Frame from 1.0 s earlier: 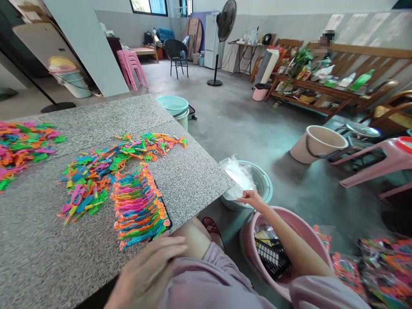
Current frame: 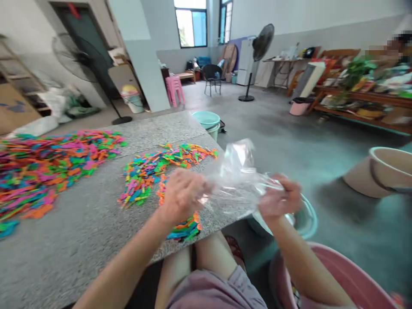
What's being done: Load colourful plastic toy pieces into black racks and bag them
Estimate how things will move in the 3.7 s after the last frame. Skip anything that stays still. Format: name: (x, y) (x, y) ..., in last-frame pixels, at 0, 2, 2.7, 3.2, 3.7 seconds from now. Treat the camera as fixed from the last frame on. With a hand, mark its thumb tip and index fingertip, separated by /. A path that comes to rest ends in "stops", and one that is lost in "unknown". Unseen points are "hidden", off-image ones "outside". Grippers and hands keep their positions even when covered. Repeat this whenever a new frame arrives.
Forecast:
clear plastic bag: (235, 182) (185, 223) (185, 242) (184, 251) (97, 299)
rack filled with colourful toys: (182, 220) (190, 270) (190, 268) (189, 270) (118, 287)
left hand: (212, 187)/(201, 186) (164, 257)/(166, 251) (156, 290)/(158, 281) outside outside
right hand: (265, 181)/(262, 178) (199, 249)/(200, 249) (215, 265)/(208, 260) (215, 290)/(226, 298) (118, 229)/(141, 242)

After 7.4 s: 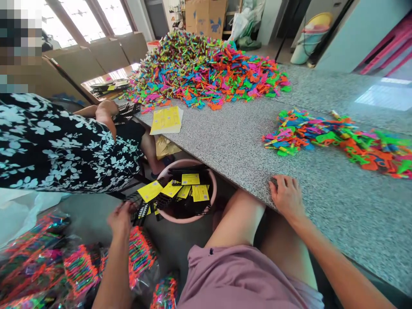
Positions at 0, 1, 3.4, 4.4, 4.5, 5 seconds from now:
stack of black racks with yellow labels: (137, 209) (153, 202) hidden (158, 179) (195, 170) (317, 165)
left hand: (123, 198)/(122, 197) (156, 199)/(150, 192) unknown
right hand: (270, 182)/(272, 178) (270, 183)/(268, 177) (193, 154)/(193, 137) (187, 154)/(193, 140) (204, 163)/(207, 144) (314, 177)/(335, 155)

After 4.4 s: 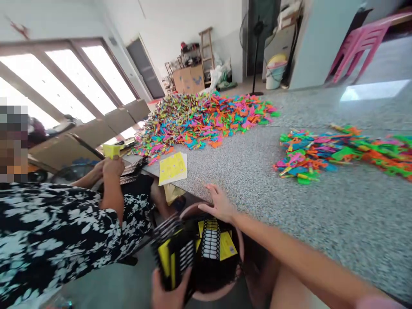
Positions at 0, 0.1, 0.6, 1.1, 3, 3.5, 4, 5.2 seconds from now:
stack of black racks with yellow labels: (175, 252) (217, 234) (365, 205) (400, 214) hidden hidden hidden hidden
black plastic rack: hidden hidden hidden hidden hidden hidden outside (365, 243)
small pile of colourful toy pieces: (338, 154) (338, 154) (338, 154) (338, 154) (338, 154) (338, 154) (338, 154) (376, 158)
left hand: (197, 262)/(179, 255) (222, 250)/(204, 238) (357, 231)/(321, 198) (383, 240)/(345, 205) (397, 220)/(397, 224) outside/(387, 224) (384, 219)/(373, 210) (360, 161)/(349, 162)
right hand: (202, 208)/(204, 188) (225, 223)/(221, 193) (374, 225)/(379, 186) (376, 224)/(383, 193) unknown

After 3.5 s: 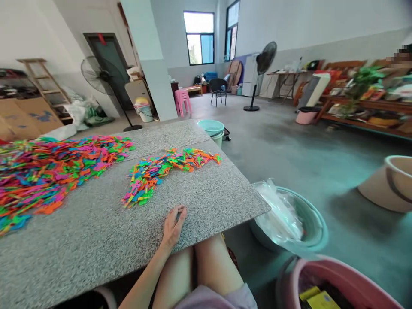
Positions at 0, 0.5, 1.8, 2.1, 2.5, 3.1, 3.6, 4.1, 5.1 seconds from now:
black plastic rack: hidden (229, 208) (175, 232) (175, 232) (175, 232) (175, 232) (175, 232) (175, 232) (178, 219)
small pile of colourful toy pieces: (164, 169) (164, 169) (176, 167) (183, 166) (188, 168) (184, 170) stops
left hand: (185, 210)/(186, 208) (177, 210)/(180, 203) (166, 177)/(167, 178) (158, 169)/(154, 166) (181, 180)/(173, 175) (128, 227)/(116, 224) (132, 227)/(118, 225) (128, 226)/(117, 224) (194, 238)/(191, 220)

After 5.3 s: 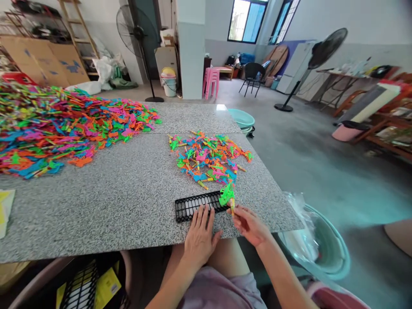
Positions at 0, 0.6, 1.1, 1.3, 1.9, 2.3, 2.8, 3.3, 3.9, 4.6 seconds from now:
green plastic toy gun: (227, 197) (183, 203) (179, 206) stops
orange and blue plastic toy gun: hidden hidden hidden hidden (204, 180) (227, 204) (206, 203) (199, 195) (211, 214) (180, 195)
left hand: (219, 230)/(214, 209) (220, 234)/(219, 212) (220, 233)/(218, 212) (225, 235)/(217, 212) (221, 233)/(213, 209) (229, 210)/(222, 205) (193, 238)/(185, 224) (183, 220)/(168, 209) (208, 230)/(197, 213) (183, 219)/(182, 215)
right hand: (232, 207)/(230, 208) (181, 214)/(183, 213) unknown

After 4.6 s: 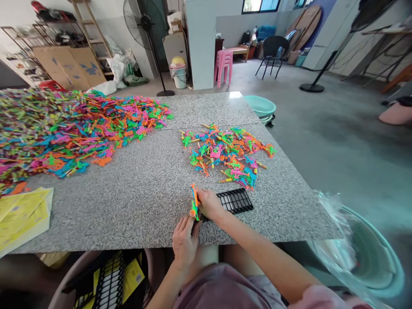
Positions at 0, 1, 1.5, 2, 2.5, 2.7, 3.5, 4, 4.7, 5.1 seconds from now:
black plastic rack: (224, 204) (216, 212) (218, 211) (218, 210) (215, 210) (217, 213) (218, 213) (219, 212) (217, 212) (217, 215)
pink and green plastic toy gun: hidden (224, 205) (216, 203) (200, 213) (194, 216) (194, 216) (194, 216) (194, 216) hidden hidden
pink and blue plastic toy gun: hidden hidden hidden hidden (241, 178) (241, 178) (209, 190) (198, 195) (189, 197) (188, 202)
left hand: (199, 221)/(198, 217) (197, 221)/(198, 202) (194, 217)/(200, 201) (192, 222)/(201, 206) (195, 220)/(199, 212) (191, 219)/(198, 211) (190, 222)/(197, 211) (191, 222)/(197, 211) (192, 225)/(201, 213) (191, 225)/(198, 218)
right hand: (199, 201)/(193, 196) (235, 203)/(232, 202) (217, 208)/(223, 212) (193, 224)/(196, 221) (230, 195)/(226, 190) (248, 188)/(244, 188) (205, 199)/(202, 196) (195, 204)/(191, 203) (192, 207)/(189, 203) (253, 174)/(248, 178)

